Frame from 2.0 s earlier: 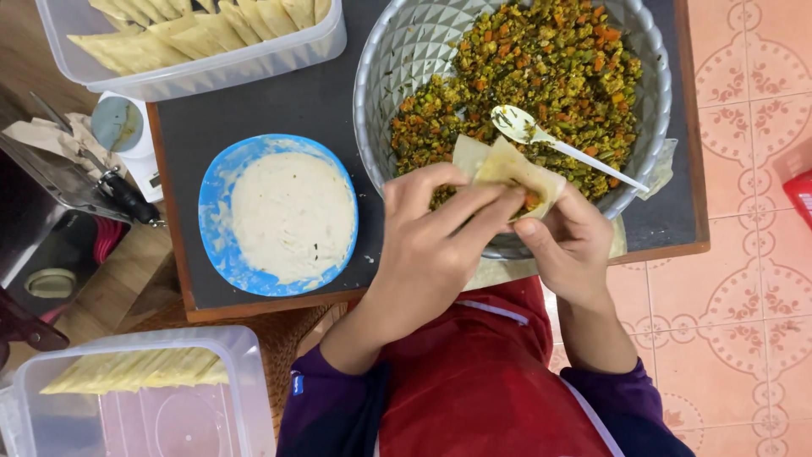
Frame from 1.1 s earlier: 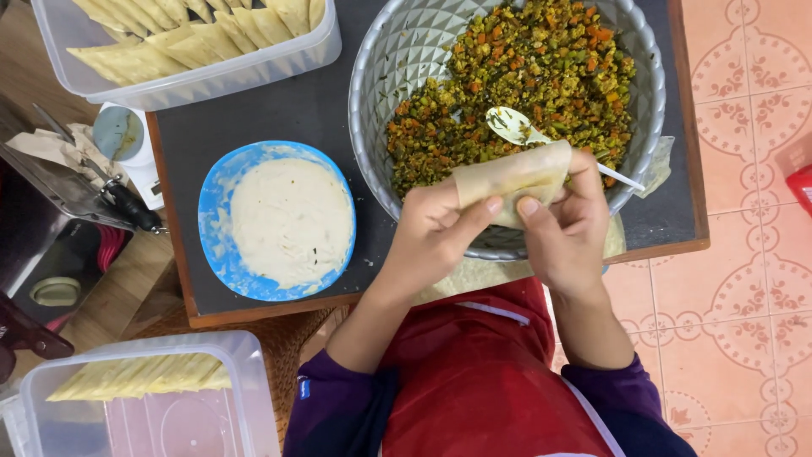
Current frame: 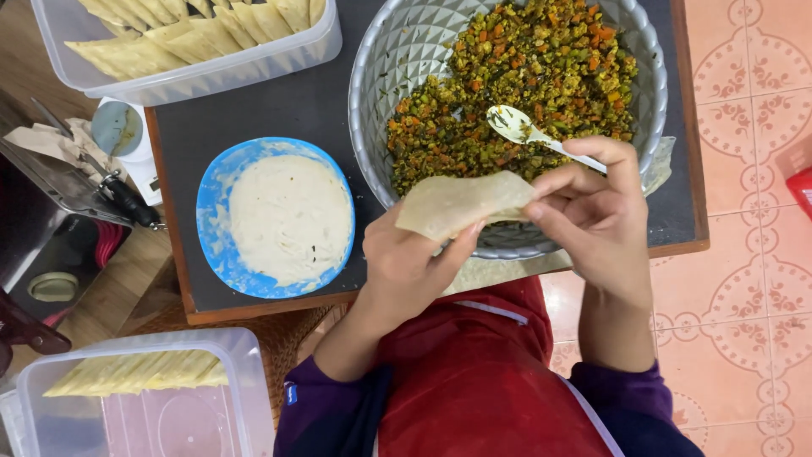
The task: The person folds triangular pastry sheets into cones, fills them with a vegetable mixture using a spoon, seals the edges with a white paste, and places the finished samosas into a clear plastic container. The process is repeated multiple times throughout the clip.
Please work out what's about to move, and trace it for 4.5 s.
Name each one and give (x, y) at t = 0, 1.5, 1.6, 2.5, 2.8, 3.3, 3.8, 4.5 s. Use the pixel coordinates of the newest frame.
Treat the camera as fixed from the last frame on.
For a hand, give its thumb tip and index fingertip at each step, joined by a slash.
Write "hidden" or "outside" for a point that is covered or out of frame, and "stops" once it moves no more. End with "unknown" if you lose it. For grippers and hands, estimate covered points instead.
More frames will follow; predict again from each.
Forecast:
filled samosa pastry: (467, 203) (513, 233) (514, 224) (449, 295) (387, 321) (246, 305) (265, 293) (277, 320)
left hand: (477, 215)/(478, 205) (496, 267)/(490, 259) (500, 310)/(466, 262) (432, 327)/(425, 262) (381, 347)/(370, 300) (278, 317)/(230, 297) (294, 313)/(258, 277) (307, 364)/(282, 303)
right hand: (532, 205)/(573, 139) (516, 256)/(548, 175) (514, 249)/(564, 179) (495, 305)/(471, 273) (398, 323)/(370, 294) (305, 244)/(292, 224) (213, 246)/(266, 273) (309, 179)/(310, 254)

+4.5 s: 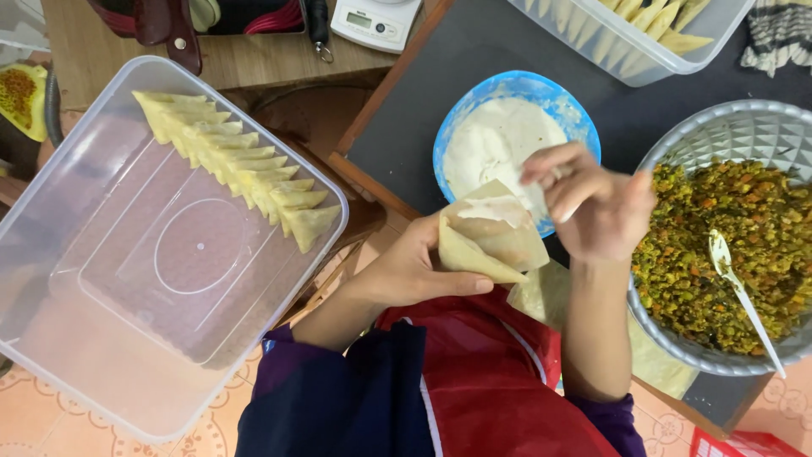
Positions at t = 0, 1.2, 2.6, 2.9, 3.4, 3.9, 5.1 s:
filled samosa pastry: (487, 239) (474, 207) (539, 251) (536, 250) (538, 257) (544, 263) (535, 303)
left hand: (486, 293)/(501, 230) (488, 229)/(479, 178) (530, 264)/(544, 220) (537, 272)/(532, 189) (539, 284)/(550, 283) (544, 291)/(560, 266) (518, 291)/(524, 278)
right hand: (652, 175)/(556, 215) (481, 274)/(488, 219) (561, 277)/(623, 241) (560, 281)/(632, 260) (590, 281)/(620, 238) (576, 301)/(600, 232) (588, 305)/(638, 293)

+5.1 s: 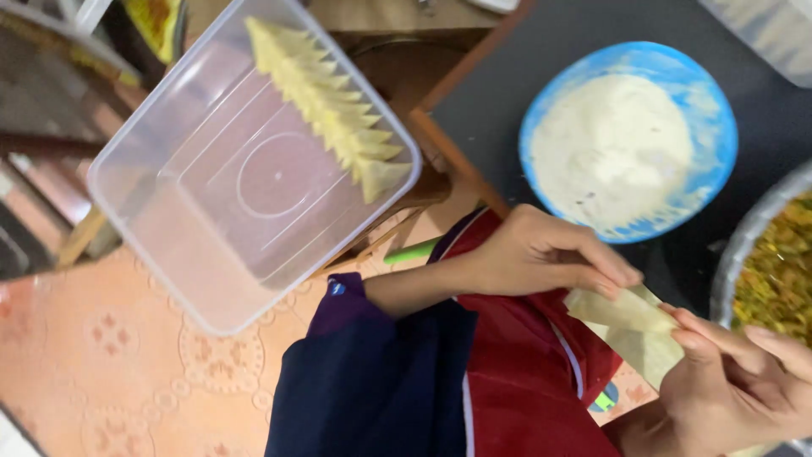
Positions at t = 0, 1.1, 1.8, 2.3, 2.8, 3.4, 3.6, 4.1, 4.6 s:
pastry sheet folded into a samosa: (781, 404) (781, 404) (738, 326) (759, 358) outside outside outside outside outside
left hand: (606, 294)/(618, 281) (447, 160)/(442, 155) (700, 405)/(741, 380) (553, 251)/(561, 240) (621, 338)/(642, 333) (780, 329)/outside (708, 310)/(811, 242) (692, 275)/(712, 267) (735, 303)/(764, 288)
right hand: (689, 328)/(769, 330) (735, 397)/(755, 400) (691, 384)/(729, 395) (755, 385)/outside (778, 441)/outside outside outside outside (718, 329)/outside

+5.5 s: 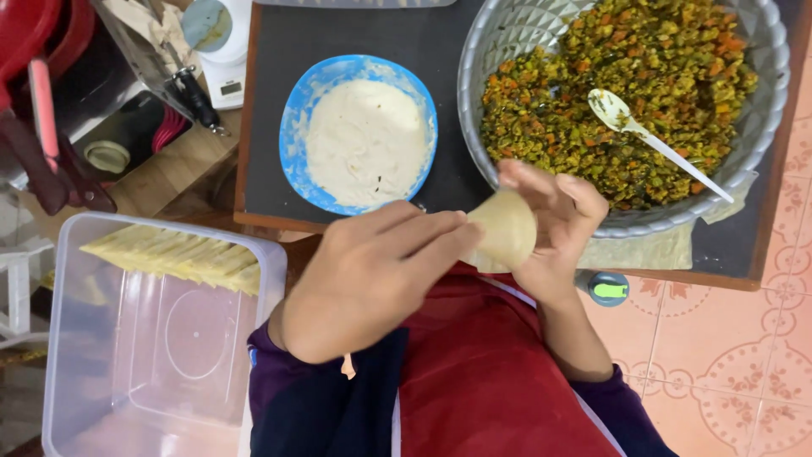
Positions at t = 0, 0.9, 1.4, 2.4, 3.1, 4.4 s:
white plastic spoon: (646, 137) (646, 137) (692, 98) (657, 99) (768, 54) (746, 98)
pastry sheet folded into a samosa: (500, 231) (459, 270) (446, 211) (546, 80) (554, 97) (550, 101)
left hand: (446, 257)/(469, 225) (450, 336)/(466, 316) (480, 250)/(480, 201) (564, 127)/(566, 83) (560, 132)/(564, 75) (571, 130)/(584, 46)
right hand: (484, 234)/(556, 183) (542, 187)/(529, 165) (766, 94)/(744, 66) (710, 104)/(704, 84) outside outside

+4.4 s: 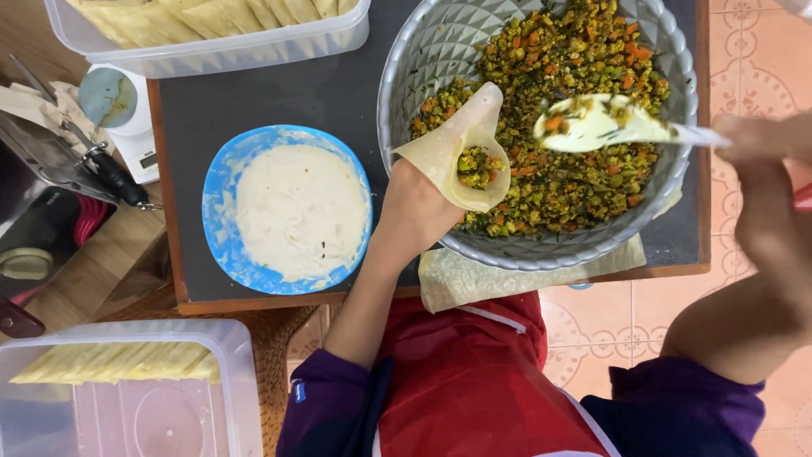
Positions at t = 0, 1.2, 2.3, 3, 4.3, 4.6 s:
white plastic spoon: (641, 128) (570, 134) stops
pastry sheet folded into a samosa: (464, 152) (512, 201) (522, 199) (510, 223) (529, 286) (515, 271)
left hand: (492, 173)/(482, 102) (482, 211)/(477, 170) (524, 239)/(525, 206) (501, 259)/(512, 229) (493, 316)/(512, 312) (531, 327)/(509, 297)
right hand: (714, 134)/(720, 127) (522, 241)/(534, 189) (532, 223)/(548, 190) (553, 251)/(599, 158) (552, 272)/(552, 194) (530, 295)/(556, 208)

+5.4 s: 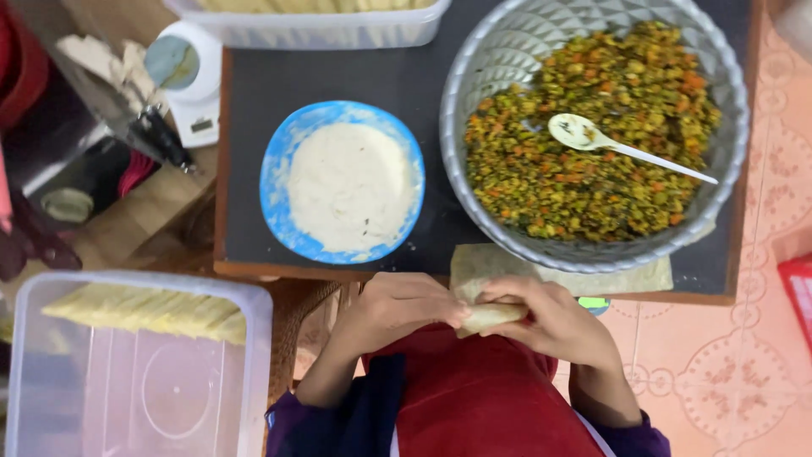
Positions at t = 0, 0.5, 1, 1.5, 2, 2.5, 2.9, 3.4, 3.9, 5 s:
pastry sheet folded into a samosa: (487, 312) (409, 287) (285, 246) (357, 275) (366, 269) (355, 225) (344, 227) (337, 211) (342, 233) (427, 246)
left hand: (454, 312)/(464, 312) (409, 316)/(403, 283) (313, 268)/(289, 236) (367, 301)/(352, 241) (373, 307)/(376, 249) (352, 237)/(352, 208) (333, 244)/(331, 208) (323, 227)/(324, 193) (336, 260)/(313, 175) (394, 272)/(397, 239)
right hand: (493, 328)/(491, 282) (426, 280)/(413, 267) (373, 157)/(378, 163) (310, 233)/(319, 266) (460, 257)/(404, 252) (381, 326)/(374, 275) (408, 188)/(412, 207) (379, 327)/(364, 283) (423, 216)/(408, 181) (469, 207)/(486, 182)

